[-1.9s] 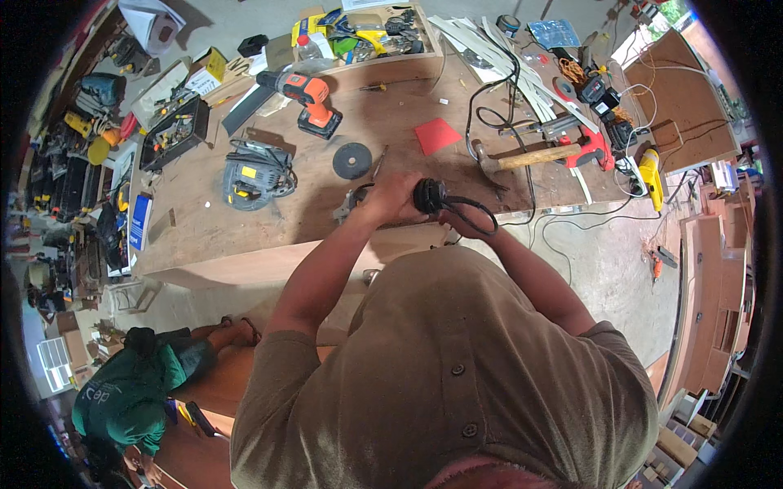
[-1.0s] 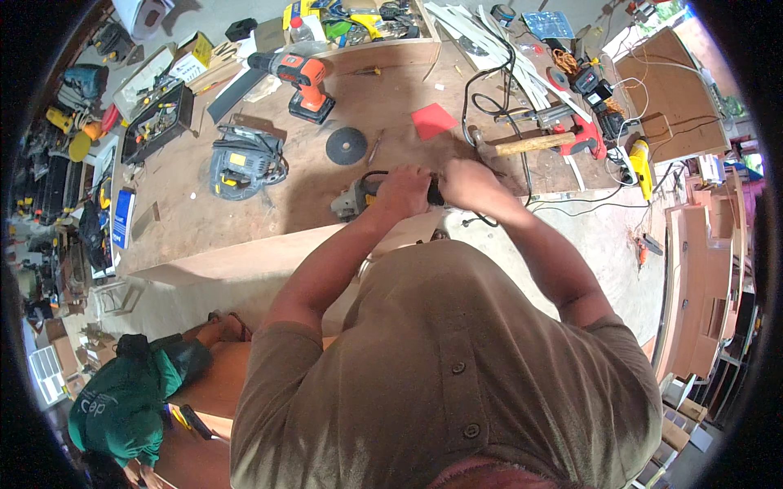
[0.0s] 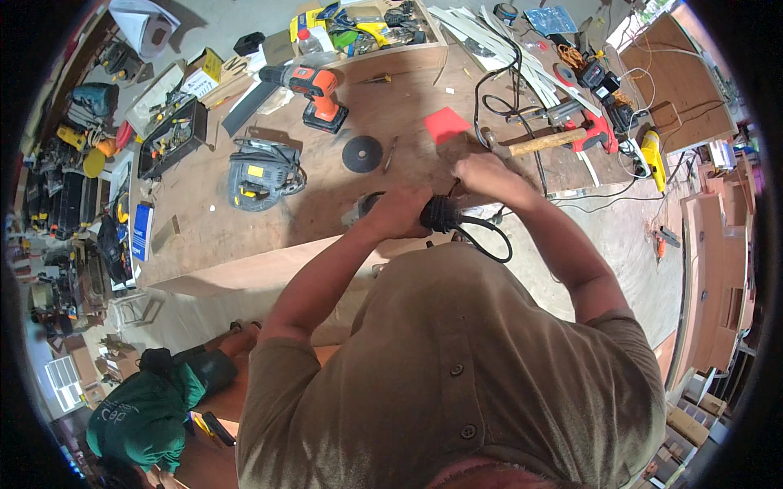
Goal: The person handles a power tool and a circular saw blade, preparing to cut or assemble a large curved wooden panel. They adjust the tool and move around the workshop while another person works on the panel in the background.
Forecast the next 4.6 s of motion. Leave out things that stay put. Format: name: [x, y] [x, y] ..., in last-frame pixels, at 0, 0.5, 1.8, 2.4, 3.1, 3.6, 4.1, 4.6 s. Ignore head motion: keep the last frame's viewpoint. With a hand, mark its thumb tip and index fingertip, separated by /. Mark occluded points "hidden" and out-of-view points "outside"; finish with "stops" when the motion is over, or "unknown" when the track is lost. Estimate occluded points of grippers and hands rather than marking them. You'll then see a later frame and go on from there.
grey angle grinder with yellow switch and black cord: [394, 210] [389, 210] [389, 196] [387, 179] [392, 170] [385, 176] [375, 192] [377, 186]
left hand: [423, 231]/[433, 197] [418, 223]/[425, 195] [420, 208]/[415, 181] [408, 185]/[398, 158] [405, 177]/[404, 147] [400, 174]/[404, 147] [390, 196]/[369, 180] [372, 192]/[367, 192]
right hand: [461, 185]/[466, 181] [441, 191]/[443, 190] [426, 177]/[431, 173] [420, 193]/[425, 201] [421, 187]/[427, 182] [427, 171]/[417, 165] [409, 161]/[405, 157] [402, 161]/[399, 159]

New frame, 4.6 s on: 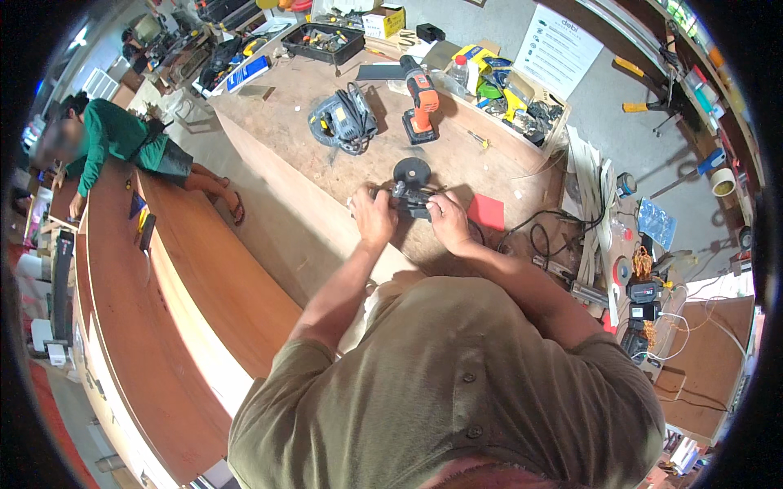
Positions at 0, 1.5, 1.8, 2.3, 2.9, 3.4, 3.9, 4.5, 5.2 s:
left hand: [391, 202]/[387, 198] [403, 186]/[398, 185] [403, 211]/[406, 188] [406, 226]/[402, 219] [426, 240]/[422, 230] [426, 216]/[444, 196] [446, 220]/[444, 198] stops
right hand: [430, 204]/[431, 201] [421, 201]/[431, 206] [420, 206]/[429, 205] [430, 210]/[425, 187] [431, 215]/[427, 189] [441, 211]/[450, 176] [458, 226]/[457, 221] [470, 225]/[468, 225] [471, 227]/[476, 220]

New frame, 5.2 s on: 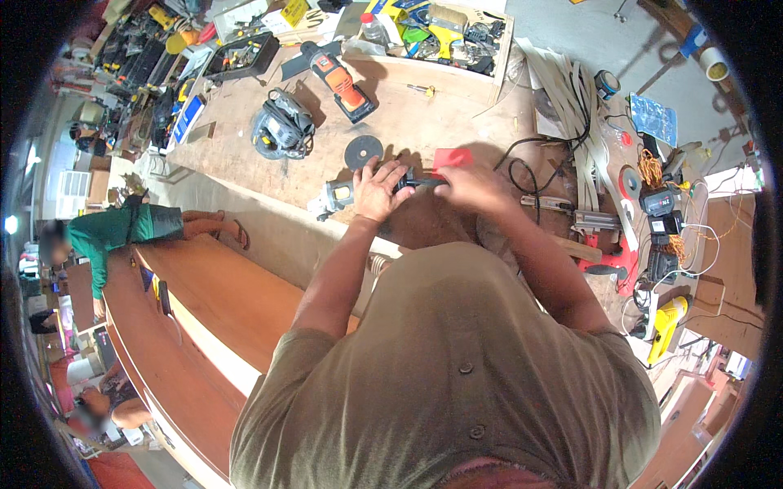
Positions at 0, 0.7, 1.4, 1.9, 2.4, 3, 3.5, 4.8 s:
grey angle grinder with yellow switch and black cord: [365, 191] [359, 187] [329, 171] [176, 285] [161, 285] [146, 268] [139, 196] [166, 57]
left hand: [414, 192]/[404, 168] [414, 193]/[406, 160] [347, 184]/[331, 156] [291, 245]/[249, 196] [179, 238]/[180, 234] [151, 230]/[148, 227] [127, 179]/[126, 177] [159, 24]/[152, 31]
right hand: [441, 189]/[446, 178] [502, 177]/[505, 173] [410, 85]/[390, 50] [83, 215]/[72, 223] [73, 260]/[64, 254] [84, 235]/[75, 248] [87, 169]/[73, 170] [238, 140]/[239, 126]

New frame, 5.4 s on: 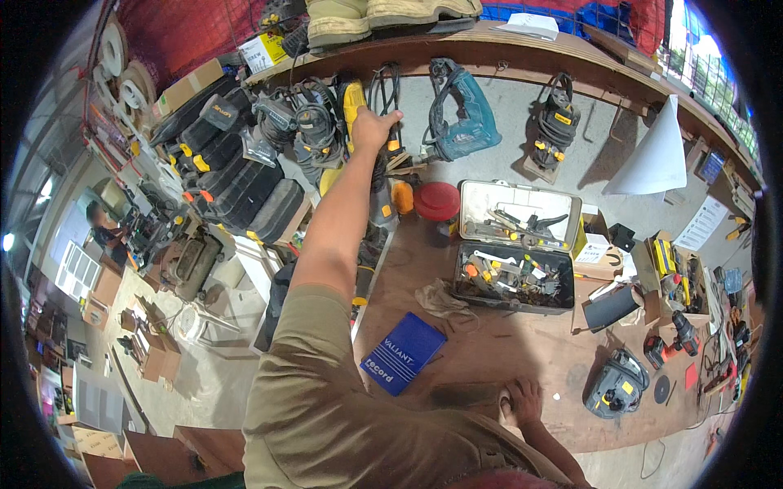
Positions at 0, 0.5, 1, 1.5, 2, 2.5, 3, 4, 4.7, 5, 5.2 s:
grey angle grinder with yellow switch and black cord: [380, 196] [376, 193] [387, 181] [387, 181] [387, 181] hidden hidden hidden hidden hidden hidden
left hand: [402, 116]/[369, 118] [386, 125]/[352, 115] [428, 377]/[397, 362] [476, 462]/[473, 447] [425, 459]/[414, 455] [500, 456]/[492, 449] [596, 464]/[591, 455] unknown
right hand: [506, 401]/[510, 387] [506, 403]/[508, 384] [504, 398]/[509, 378] [505, 414]/[510, 399] outside outside outside outside unknown

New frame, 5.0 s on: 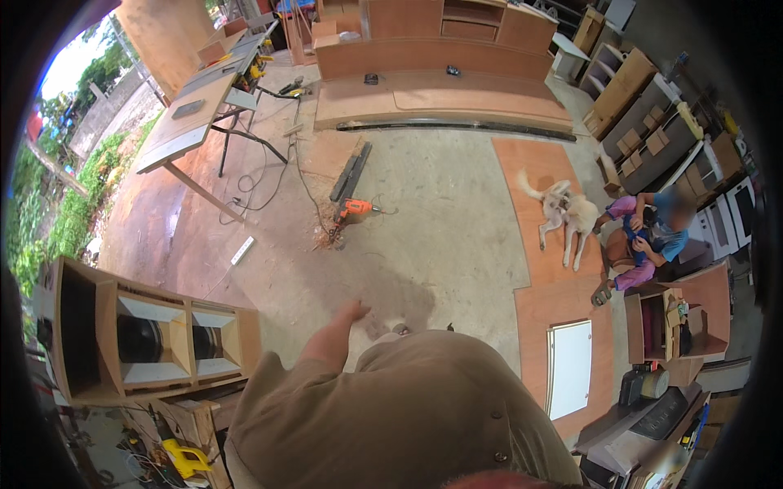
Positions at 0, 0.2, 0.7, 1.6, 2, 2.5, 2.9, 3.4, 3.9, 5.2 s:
left hand: [372, 309]/[361, 301] [404, 222]/[393, 216] [380, 230]/[368, 236] [375, 75]/[368, 79] [347, 115]/[343, 124] [287, 39]/[277, 39] [252, 56]/[242, 57] [244, 49]/[233, 60] [241, 59]/[233, 65] [244, 67]/[236, 73]
right hand: [497, 382]/[497, 386] [507, 351]/[505, 357] [536, 197]/[537, 202] [476, 110]/[478, 112] [430, 73]/[433, 76] [387, 52]/[392, 55] [346, 45]/[350, 48] [320, 89]/[323, 91] [306, 97]/[305, 99] [304, 106]/[309, 107]

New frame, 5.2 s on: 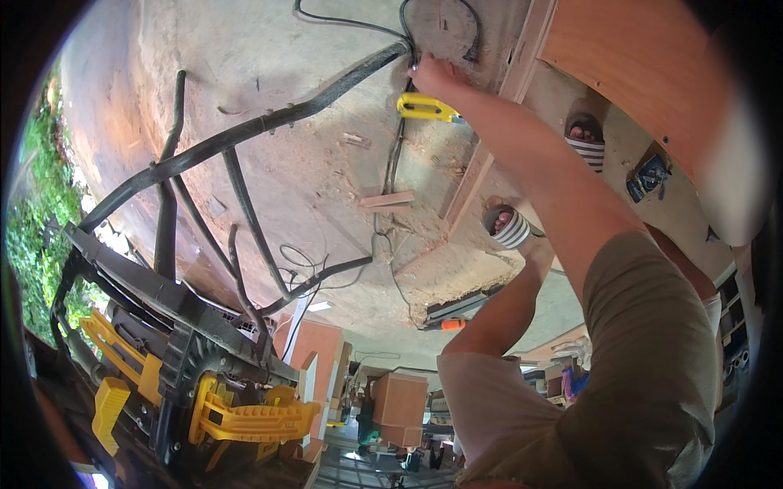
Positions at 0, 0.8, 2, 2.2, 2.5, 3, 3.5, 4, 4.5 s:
yellow staple gun: [428, 109] [405, 212] outside outside outside outside outside outside outside
left hand: [245, 445]/[236, 433] [249, 484]/[219, 470] outside outside outside [526, 477]/[533, 476] outside [564, 463]/[567, 461] [519, 454]/[523, 450]
right hand: [414, 71]/[430, 62] [404, 146]/[412, 155] outside outside outside outside outside outside outside

